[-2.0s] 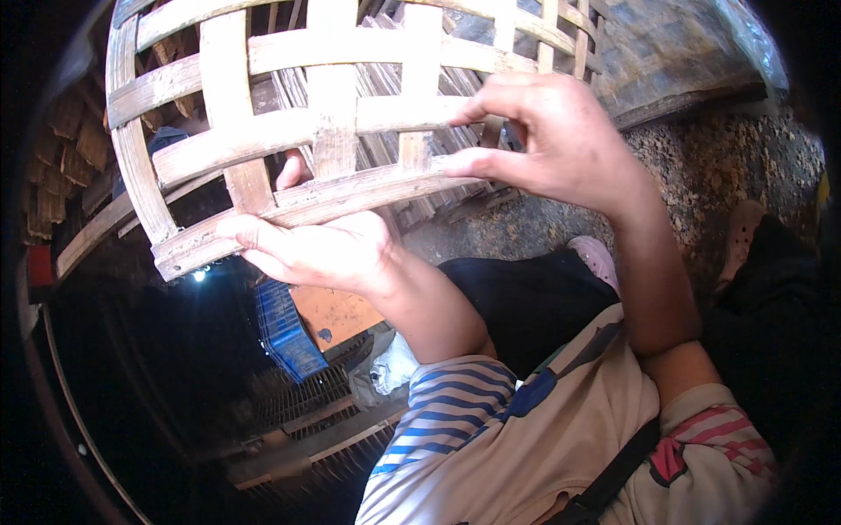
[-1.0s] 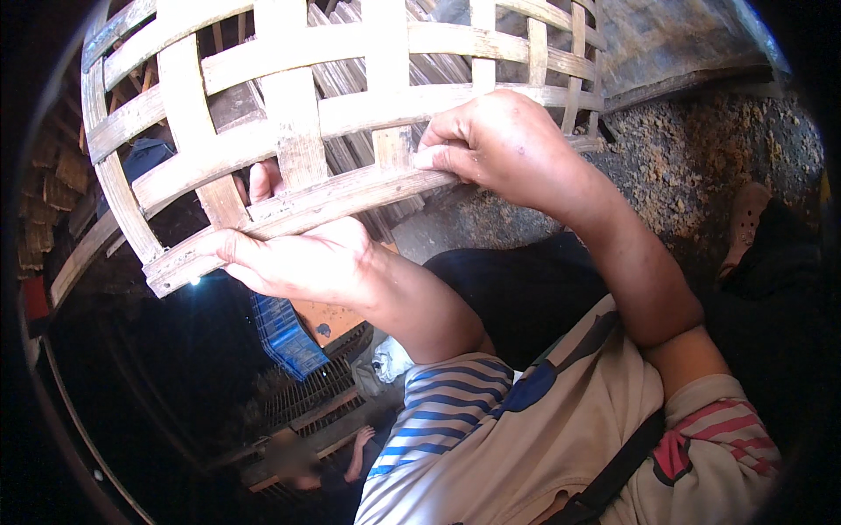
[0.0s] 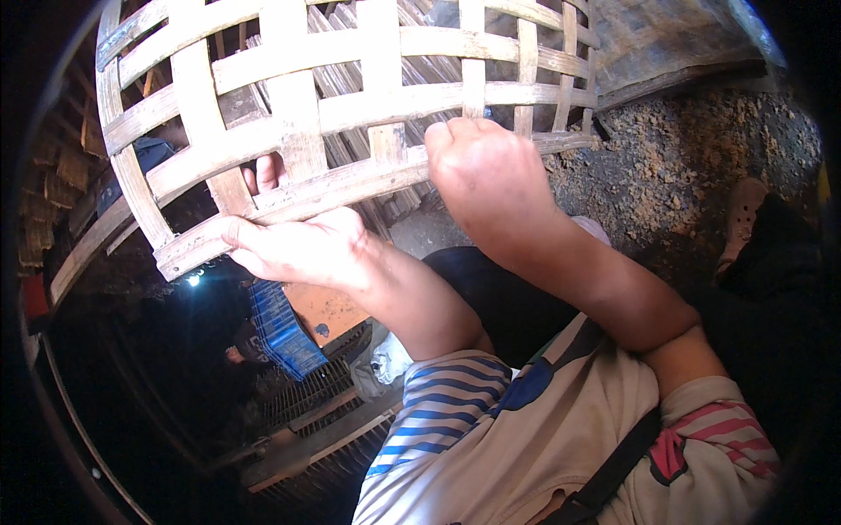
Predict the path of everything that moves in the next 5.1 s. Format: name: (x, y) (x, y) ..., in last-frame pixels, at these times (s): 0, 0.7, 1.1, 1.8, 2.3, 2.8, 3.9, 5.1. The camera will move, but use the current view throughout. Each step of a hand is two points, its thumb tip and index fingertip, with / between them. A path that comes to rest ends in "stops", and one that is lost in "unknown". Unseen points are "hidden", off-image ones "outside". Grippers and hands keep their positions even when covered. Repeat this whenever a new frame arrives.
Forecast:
left hand: (207, 235)/(213, 199) (202, 244)/(211, 196) (201, 246)/(205, 192) (209, 235)/(221, 192) (215, 233)/(239, 179) (199, 240)/(214, 190) stops
right hand: (449, 162)/(450, 156) (436, 138)/(459, 118) (417, 165)/(435, 154) (451, 145)/(455, 139) (497, 126)/(500, 125) (565, 147)/(576, 162) (479, 141)/(482, 137) (592, 140)/(601, 142)

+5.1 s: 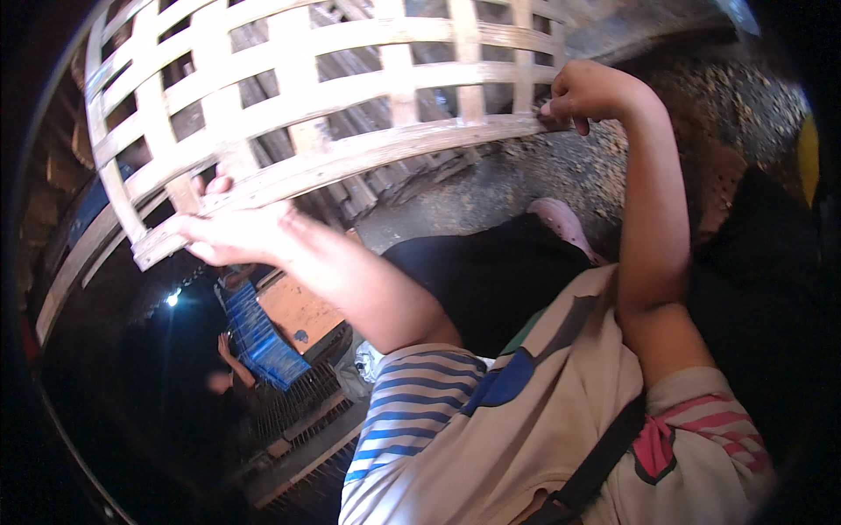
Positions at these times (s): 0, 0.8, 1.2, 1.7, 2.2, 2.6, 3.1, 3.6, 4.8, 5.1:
woven bamboo tray: (344, 37) (332, 43) (330, 41) (337, 40) (313, 25) outside outside outside outside outside
left hand: (170, 233)/(179, 200) (169, 233)/(183, 195) (171, 234)/(181, 200) (178, 235)/(185, 202) (187, 276)/(190, 216) (184, 239)/(178, 199) (207, 262)/(183, 198) (214, 262)/(195, 205) (190, 227)/(165, 196) (191, 183)/(182, 183)
right hand: (553, 118)/(562, 119) (486, 112)/(491, 113) (456, 111)/(447, 121) (463, 108)/(479, 104) (415, 129)/(437, 125) (399, 126)/(403, 117) (391, 127)/(393, 124) (298, 192)/(266, 175) (476, 148)/(498, 138) (458, 227)/(451, 199)

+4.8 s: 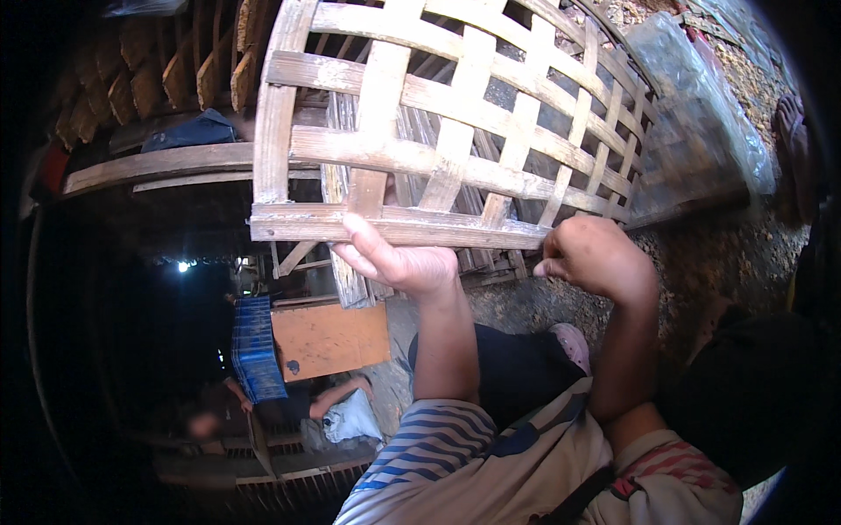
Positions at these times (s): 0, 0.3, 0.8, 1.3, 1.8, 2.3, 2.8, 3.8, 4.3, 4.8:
woven bamboo tray: (497, 94) (505, 114) (490, 133) (492, 189) (494, 205) (502, 202) (520, 202) (528, 195) (519, 212) (524, 168)
left hand: (336, 225)/(310, 189) (349, 196)/(323, 188) (257, 241)/(267, 210) (261, 247)/(273, 229) (269, 253)/(274, 237) (283, 258)/(289, 237) (309, 250)/(313, 226) (357, 248)/(343, 225) (281, 271)/(298, 248) (295, 226)/(306, 202)
right hand: (535, 265)/(552, 263) (507, 315)/(507, 295) (671, 129)/(693, 102) (639, 152)/(656, 163) (620, 175)/(627, 158) (617, 146)/(632, 143) (637, 183)/(640, 162) (637, 162)/(637, 143) (647, 205)/(643, 183) (718, 153)/(737, 131)

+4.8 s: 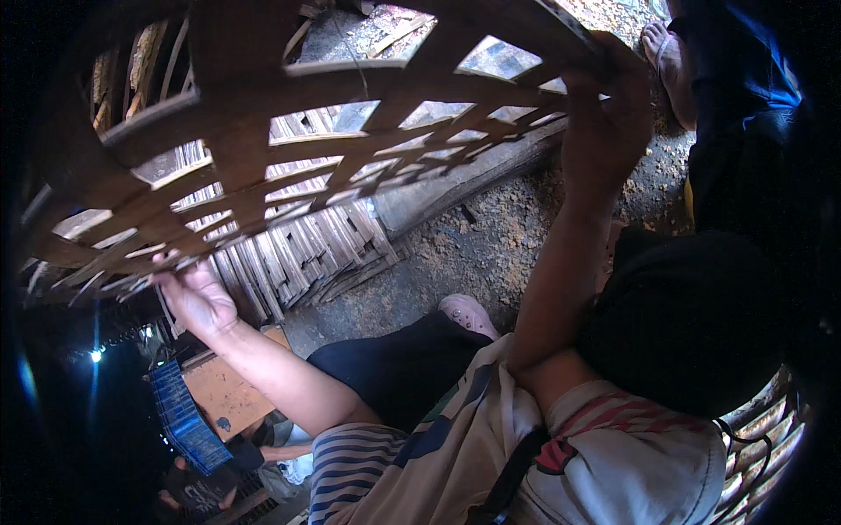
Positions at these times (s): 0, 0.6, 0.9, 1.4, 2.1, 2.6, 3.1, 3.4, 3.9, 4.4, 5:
woven bamboo tray: (335, 144) (417, 99) (410, 110) (356, 70) (350, 73) (455, 68) (456, 93) (462, 90) (463, 101) (441, 114) (432, 114)
left hand: (153, 274)/(160, 246) (152, 266)/(194, 198) (182, 231)/(230, 188) (213, 238)/(222, 183) (202, 250)/(200, 192) (370, 186)/(373, 175) (395, 197)/(404, 200) (402, 199)/(413, 201) (416, 207)/(427, 214) (422, 203)/(419, 217) (319, 155)/(319, 117)
right hand: (561, 70)/(580, 42) (527, 70)/(537, 60) (508, 78)/(504, 65) (485, 70)/(600, 10) (553, 60)/(511, 39) (555, 99)/(566, 84) (537, 115)/(541, 105) (548, 111)/(556, 99) (549, 118)/(548, 111) (570, 116)/(594, 114) (375, 169)/(332, 128)

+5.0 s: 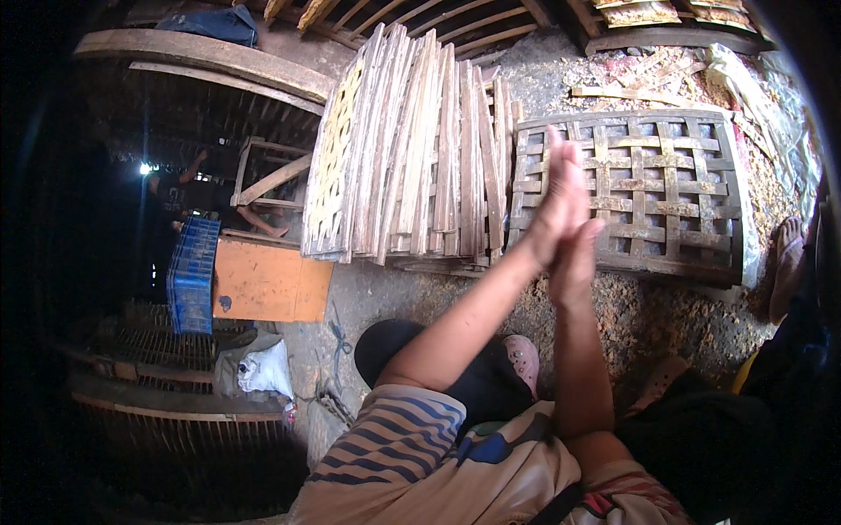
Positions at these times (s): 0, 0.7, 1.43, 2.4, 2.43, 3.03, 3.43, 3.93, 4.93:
yellowish woven bamboo tray: (332, 154) (332, 154) (332, 154) (326, 138) (317, 135) (236, 177) (173, 234) (196, 123) (504, 270)
left hand: (558, 171)/(551, 132) (536, 445)/(599, 394) (428, 428)/(446, 404) (313, 196)/(303, 205) (309, 198)/(301, 207) (174, 233)/(177, 244) (129, 329)/(136, 335) unknown
right hand: (605, 221)/(570, 154) (664, 205)/(640, 161) (683, 206)/(675, 184) (678, 211)/(675, 196) (681, 213)/(679, 198) (684, 204)/(684, 189) (660, 192)/(658, 175) (641, 171)/(630, 153) (631, 207)/(647, 144)

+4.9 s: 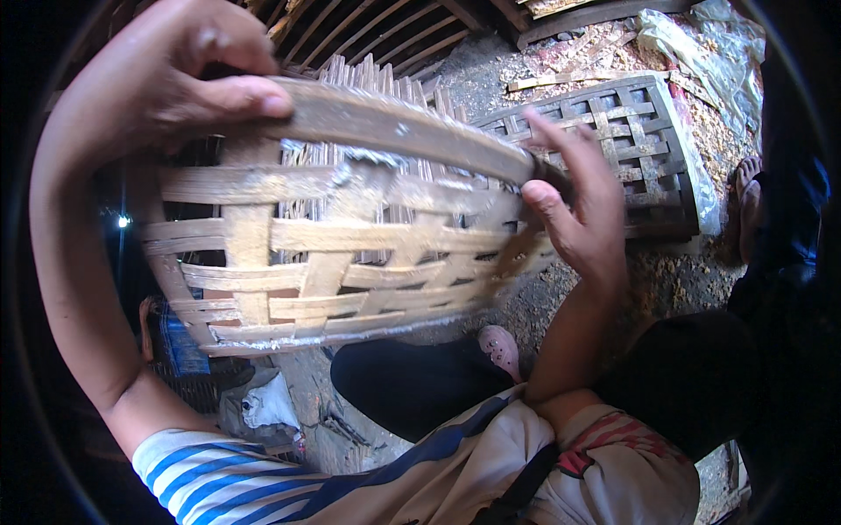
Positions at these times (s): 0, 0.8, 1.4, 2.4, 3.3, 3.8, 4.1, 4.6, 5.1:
yellowish woven bamboo tray: (384, 239) (466, 235) (486, 247) (483, 239) (456, 228) (491, 223) (502, 214) stops
left hand: (287, 116)/(236, 98) (324, 231)/(355, 214) (371, 237)/(399, 229) (382, 235)/(416, 217) (374, 236)/(406, 218) (383, 238)/(417, 221) (379, 236)/(418, 217) (380, 238)/(418, 220) (377, 239)/(408, 229)
right hand: (519, 178)/(532, 122) (588, 183)/(578, 201) (568, 161)/(587, 131) (590, 176)/(610, 185) (548, 198)/(574, 199) (568, 191)/(581, 193) (598, 182)/(599, 184) (607, 180)/(628, 163) (584, 178)/(600, 146)

